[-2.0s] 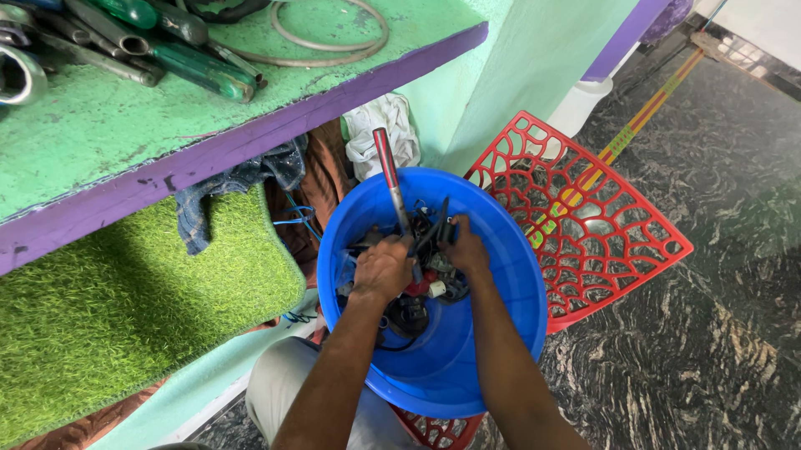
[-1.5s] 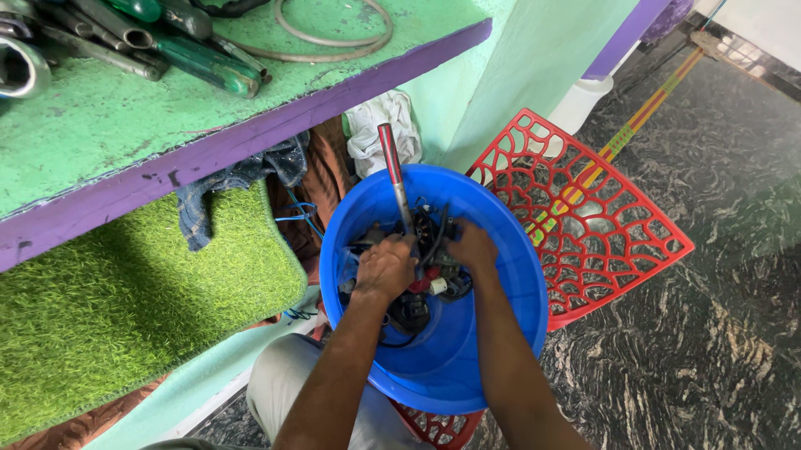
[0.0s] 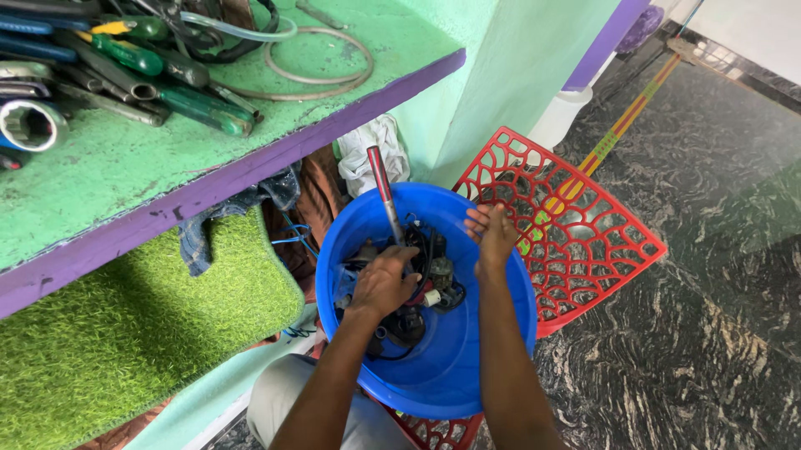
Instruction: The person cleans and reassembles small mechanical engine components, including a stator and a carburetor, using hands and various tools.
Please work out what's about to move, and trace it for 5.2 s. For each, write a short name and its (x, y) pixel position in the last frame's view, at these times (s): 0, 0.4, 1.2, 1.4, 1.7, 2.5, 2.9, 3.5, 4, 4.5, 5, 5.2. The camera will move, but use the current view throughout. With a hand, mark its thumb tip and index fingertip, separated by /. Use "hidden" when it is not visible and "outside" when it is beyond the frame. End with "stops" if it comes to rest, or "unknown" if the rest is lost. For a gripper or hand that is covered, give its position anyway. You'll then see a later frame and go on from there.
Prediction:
short clear bluish tube: (250, 34) (250, 34) (250, 34) (250, 34) (250, 34) outside outside outside outside outside outside outside
left hand: (416, 279)/(415, 248) (406, 213)/(404, 199) (272, 20)/(260, 33) outside outside outside outside (246, 2)/(213, 8) outside (235, 4)/outside (239, 9)/outside (232, 5)/outside
right hand: (500, 206)/(480, 210) (521, 174)/(494, 179) (380, 84)/(365, 96) (357, 50)/(345, 61) (291, 6)/outside outside outside outside outside (281, 34)/outside (276, 34)/outside (276, 21)/outside

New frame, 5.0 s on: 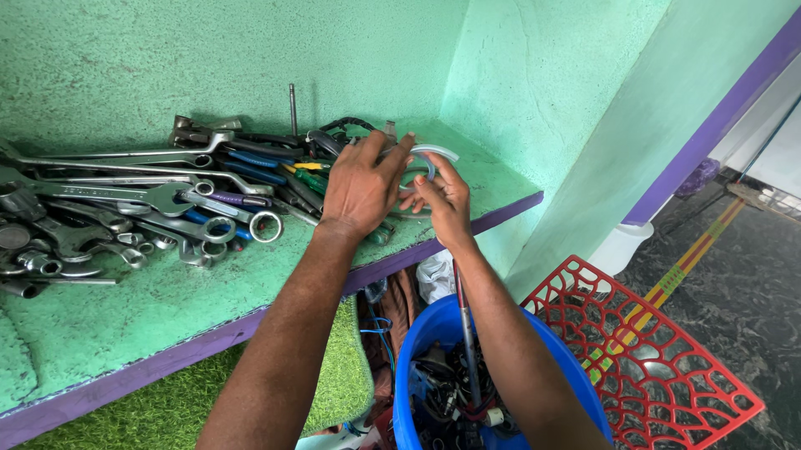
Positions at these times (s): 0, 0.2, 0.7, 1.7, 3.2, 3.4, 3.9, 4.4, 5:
short clear bluish tube: (425, 156) (420, 164) (420, 172) (416, 185) (420, 178) (420, 177) (480, 261) (494, 333) (513, 340)
left hand: (406, 168)/(411, 137) (401, 165)/(400, 148) (408, 171)/(406, 147) (405, 166)/(400, 164) (404, 156)/(386, 140) (408, 164)/(392, 145) (462, 257)/(460, 237) (475, 332)/(463, 318) (466, 377)/(459, 361)
right hand: (416, 178)/(420, 148) (423, 173)/(466, 140) (420, 176)/(442, 146) (424, 180)/(432, 161) (455, 174)/(452, 174) (459, 177)/(453, 175) (503, 262)/(493, 239) (505, 334)/(504, 319) (524, 338)/(524, 329)

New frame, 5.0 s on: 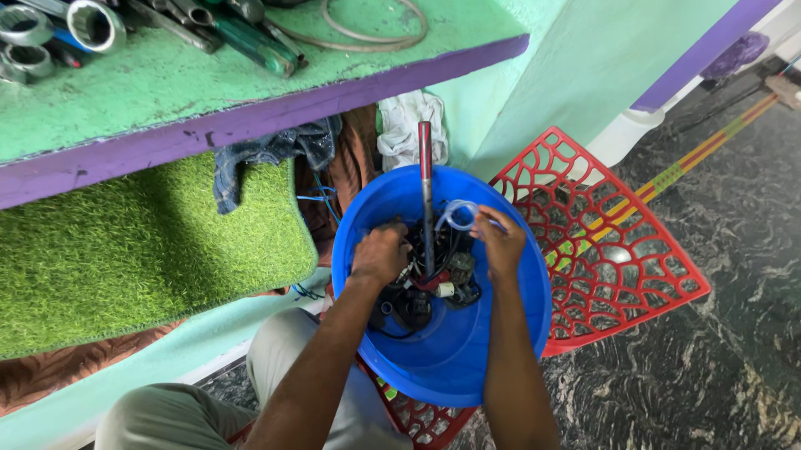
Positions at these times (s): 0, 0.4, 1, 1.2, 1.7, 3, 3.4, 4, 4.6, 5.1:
short clear bluish tube: (462, 215) (414, 229) (405, 228) (404, 231) hidden hidden hidden hidden hidden hidden
long grey looped hose: (372, 25) (372, 25) (372, 25) (372, 25) (372, 25) (372, 25) (372, 25) (372, 25) (372, 25) outside
left hand: (408, 250)/(404, 233) (399, 252)/(394, 222) (403, 254)/(401, 226) (403, 254)/(401, 232) (401, 257)/(399, 236) (407, 183)/(411, 177) (431, 115)/(433, 106) outside outside outside
right hand: (478, 217)/(481, 208) (429, 230)/(431, 220) (418, 242)/(418, 233) (422, 239)/(421, 232) (441, 223)/(444, 218) (473, 182)/(473, 176) (475, 129)/(476, 117) (406, 44)/(406, 21) (365, 48)/(369, 34) outside

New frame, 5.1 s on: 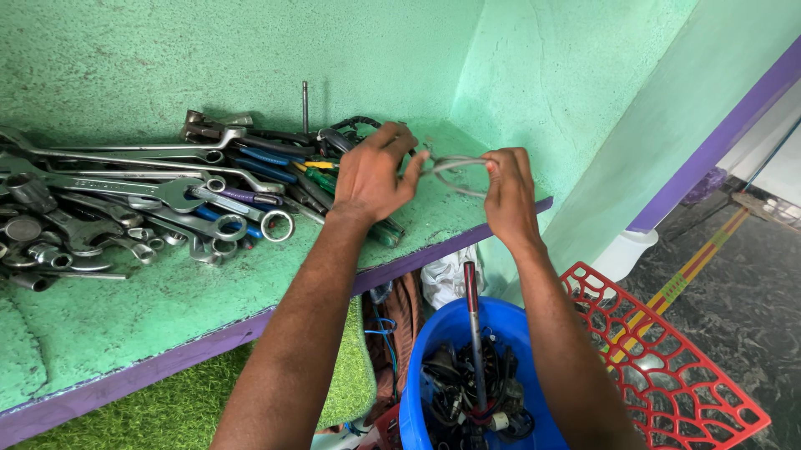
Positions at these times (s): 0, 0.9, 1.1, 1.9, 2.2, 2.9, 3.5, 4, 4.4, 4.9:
long grey looped hose: (461, 175) (469, 185) (477, 179) (465, 188) (455, 204) (451, 181) (456, 202) (453, 192) (452, 203) (438, 223)
left hand: (421, 157)/(414, 146) (444, 160)/(433, 146) (461, 205)/(440, 155) (438, 188)/(448, 147) (438, 185)/(446, 145) (422, 141)/(421, 147) (434, 158)/(430, 153) (430, 156)/(427, 159) (442, 171)/(439, 161) (423, 145)/(457, 168)
right hand: (492, 161)/(487, 155) (520, 143)/(521, 124) (528, 142)/(533, 124) (548, 128)/(550, 115) (499, 146)/(498, 139) (474, 203)/(467, 187) (465, 215)/(455, 206) (430, 264)/(431, 230) (423, 251)/(426, 236) (411, 227)/(441, 135)

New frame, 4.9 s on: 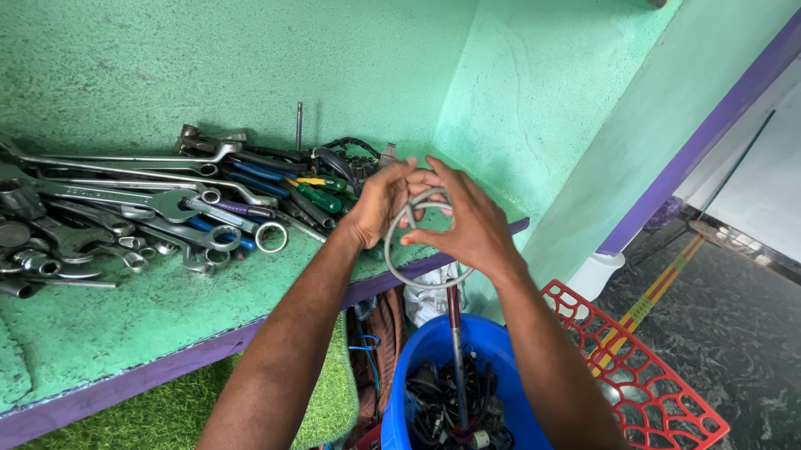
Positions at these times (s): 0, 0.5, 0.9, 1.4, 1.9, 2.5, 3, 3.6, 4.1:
long grey looped hose: (427, 238) (447, 214) (446, 212) (440, 218) (462, 270) (478, 362) (459, 367) (469, 371) (444, 401)
left hand: (416, 162)/(447, 185) (439, 173)/(443, 188) (436, 168)/(433, 194) (421, 149)/(435, 176) (477, 220)/(464, 251) (484, 328)/(473, 338) (446, 327)/(443, 346) (466, 343)/(458, 347) (450, 366)/(440, 354)
right hand: (403, 240)/(433, 154) (457, 186)/(464, 184) (476, 179)/(465, 186) (484, 191)/(467, 188) (497, 247)/(481, 228) (507, 332)/(496, 320) (484, 356)/(480, 337) (485, 370)/(490, 356) (470, 411)/(471, 401)

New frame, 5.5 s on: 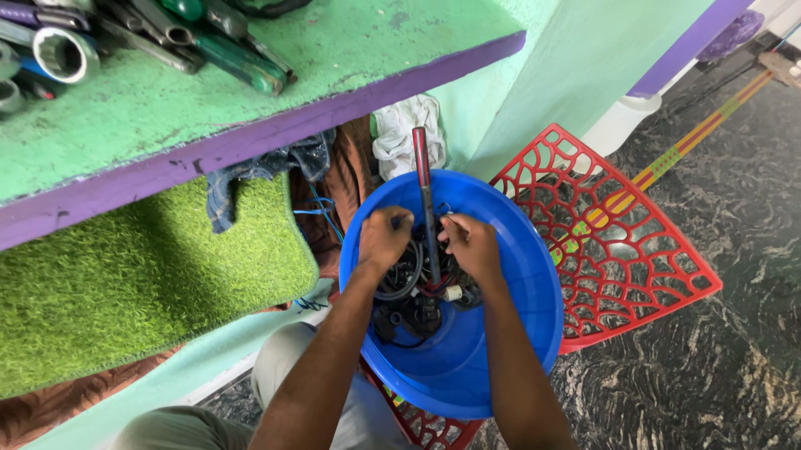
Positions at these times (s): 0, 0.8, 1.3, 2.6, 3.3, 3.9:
small flat hooked metal lever: outside outside outside outside outside (429, 48)
left hand: (410, 218)/(409, 213) (384, 56)/(362, 60) outside (299, 7)/outside (288, 18)/outside outside
right hand: (444, 222)/(441, 218) (431, 129)/(420, 122) outside outside outside (426, 60)/(413, 58)

